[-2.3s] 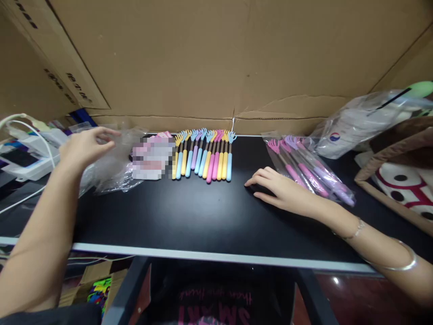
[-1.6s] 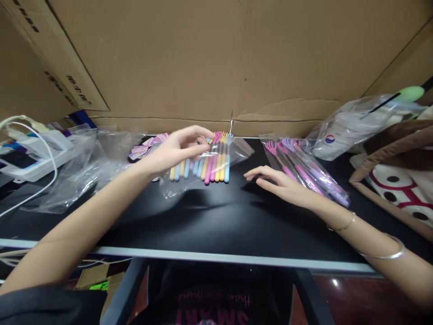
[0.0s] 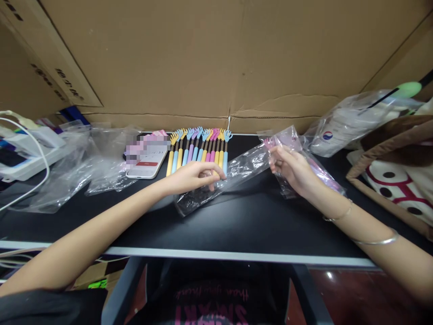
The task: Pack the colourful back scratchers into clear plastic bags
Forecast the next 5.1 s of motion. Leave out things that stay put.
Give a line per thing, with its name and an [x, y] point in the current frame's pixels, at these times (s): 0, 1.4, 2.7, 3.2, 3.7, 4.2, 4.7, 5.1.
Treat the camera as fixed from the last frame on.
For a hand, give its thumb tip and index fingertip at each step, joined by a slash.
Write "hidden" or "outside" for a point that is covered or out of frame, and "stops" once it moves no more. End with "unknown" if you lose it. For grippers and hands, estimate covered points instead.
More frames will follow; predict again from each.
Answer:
clear plastic bag: [233, 171] [236, 174] [253, 160] [251, 144] [208, 123] [234, 169] [236, 170] [238, 181]
left hand: [222, 178]/[223, 180] [221, 183]/[222, 185] [211, 176]/[211, 176] [204, 146]/[200, 138] [180, 122]/[185, 124] [227, 183]/[231, 185] [235, 210]/[243, 201] [235, 205]/[246, 196]
right hand: [276, 147]/[270, 153] [278, 146]/[276, 150] [294, 133]/[295, 140] [288, 139]/[293, 143] [280, 147]/[286, 138] [248, 192]/[237, 175] [249, 190]/[236, 173] [250, 182]/[242, 179]

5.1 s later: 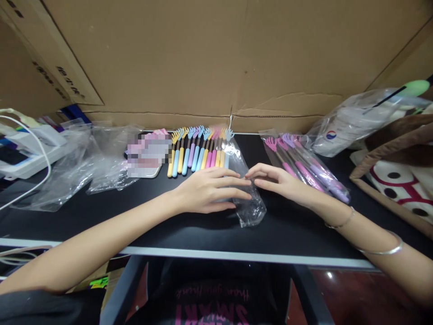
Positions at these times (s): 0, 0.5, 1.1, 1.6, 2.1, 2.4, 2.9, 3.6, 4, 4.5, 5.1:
clear plastic bag: [240, 181] [246, 189] [248, 194] [237, 177] [235, 168] stops
left hand: [237, 205]/[249, 196] [228, 190]/[241, 182] [229, 196]/[241, 180] [225, 179]/[233, 166] [222, 173]/[228, 160] [221, 169]/[226, 158] [223, 172]/[226, 160] [223, 174]/[228, 160] stops
right hand: [252, 182]/[244, 179] [252, 183]/[250, 178] [254, 188]/[246, 180] [262, 165]/[258, 161] [268, 157]/[264, 153] [268, 158]/[262, 152] [267, 158]/[262, 154] [261, 164]/[252, 153] [261, 163]/[252, 151] [264, 162]/[255, 150] [265, 162]/[255, 151]

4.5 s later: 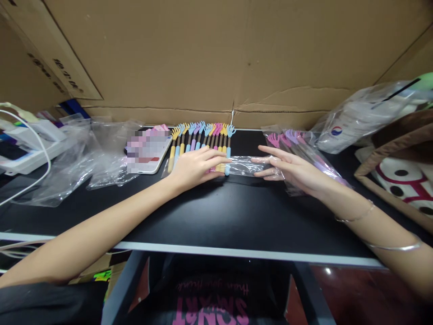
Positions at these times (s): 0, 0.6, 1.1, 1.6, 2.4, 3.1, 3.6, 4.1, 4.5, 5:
clear plastic bag: [235, 166] [235, 165] [236, 164] [235, 151] [233, 153] [235, 154] [236, 155] [235, 156] [235, 158] [235, 162]
blue back scratcher: [229, 150] [229, 150] [229, 150] [229, 150] [238, 155] [256, 164] [267, 147] [299, 156] [303, 162] [295, 166]
left hand: [225, 172]/[229, 160] [225, 173]/[228, 159] [224, 170]/[228, 159] [219, 158]/[222, 150] [219, 159]/[221, 151] [218, 160]/[222, 150] [217, 161]/[222, 151] [216, 161]/[222, 151] [216, 162]/[221, 153] [218, 165]/[221, 157]
right hand: [266, 158]/[257, 147] [268, 158]/[257, 148] [269, 156]/[260, 147] [272, 149]/[264, 152] [247, 174]/[235, 169] [251, 161]/[257, 158] [271, 151]/[270, 146] [310, 163]/[304, 160] [319, 168]/[308, 165] [305, 170]/[298, 168]

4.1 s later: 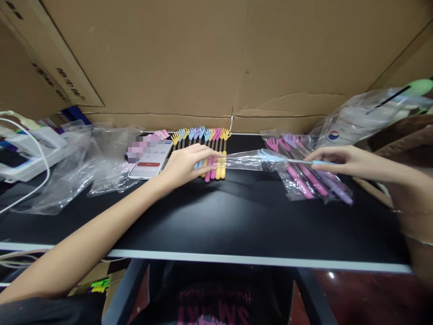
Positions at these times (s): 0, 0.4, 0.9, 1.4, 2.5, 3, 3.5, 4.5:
clear plastic bag: [235, 162] [235, 163] [235, 167] [235, 169] [234, 173] [234, 177] [236, 177] [237, 176]
blue back scratcher: [298, 161] [302, 167] [294, 170] [281, 172] [266, 175] [264, 176] [258, 178] [256, 174]
left hand: [216, 166]/[222, 157] [216, 168]/[221, 159] [218, 171]/[221, 163] [220, 171]/[224, 164] [223, 177]/[228, 166] [223, 182]/[231, 169] [225, 183]/[234, 169] [224, 181]/[229, 165]
right hand: [308, 167]/[302, 164] [317, 173]/[306, 169] [304, 175]/[297, 172] [291, 176]/[285, 172] [281, 182]/[277, 171] [279, 182]/[277, 172] [272, 182]/[270, 174] [276, 179]/[269, 169]

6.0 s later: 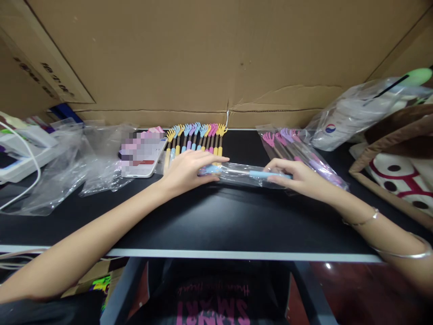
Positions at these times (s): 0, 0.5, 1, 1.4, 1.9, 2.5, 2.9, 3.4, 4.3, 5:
clear plastic bag: [233, 173] [231, 174] [233, 170] [237, 168] [240, 168] [243, 168] [245, 172] [247, 168] [249, 161] [246, 157]
blue back scratcher: [245, 172] [243, 174] [247, 170] [249, 168] [247, 168] [243, 167] [241, 170] [243, 166] [241, 162] [238, 159]
left hand: [219, 176]/[226, 160] [220, 177]/[230, 159] [217, 175]/[224, 154] [215, 171]/[219, 154] [214, 169]/[220, 155] [213, 168]/[218, 157] [216, 175]/[222, 160] [208, 164]/[208, 156] [209, 165]/[205, 165] [206, 162]/[201, 162]
right hand: [266, 178]/[265, 177] [263, 181]/[263, 169] [267, 176]/[265, 173] [269, 174]/[269, 172] [271, 171]/[269, 167] [273, 168]/[265, 166] [272, 172]/[260, 171] [276, 167]/[266, 166] [292, 153]/[269, 158] [291, 155]/[271, 159]

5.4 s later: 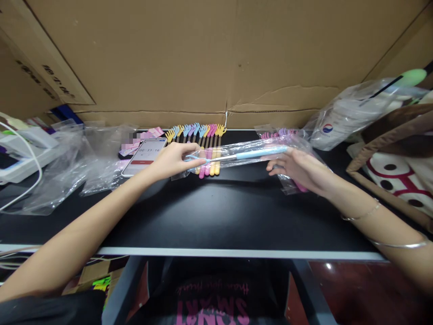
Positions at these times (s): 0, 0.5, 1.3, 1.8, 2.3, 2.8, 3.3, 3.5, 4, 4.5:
clear plastic bag: [242, 153] [242, 157] [274, 135] [248, 169] [244, 171] [243, 167] stops
blue back scratcher: [237, 156] [240, 158] [273, 135] [246, 165] [243, 164] stops
left hand: [205, 161]/[200, 160] [208, 165]/[202, 162] [231, 132]/[232, 129] [235, 144]/[238, 140] [238, 172]/[242, 168] [246, 196]/[245, 193] [248, 202]/[240, 192] [241, 191]/[235, 192] [235, 188]/[232, 190] [242, 187]/[236, 187]
right hand: [286, 151]/[272, 157] [284, 147]/[273, 155] [313, 143]/[301, 133] [258, 191]/[251, 184] [256, 189]/[253, 185] [257, 189]/[257, 191] [258, 189]/[258, 193] [257, 189]/[256, 191] [252, 187]/[259, 193] [251, 186]/[257, 188]

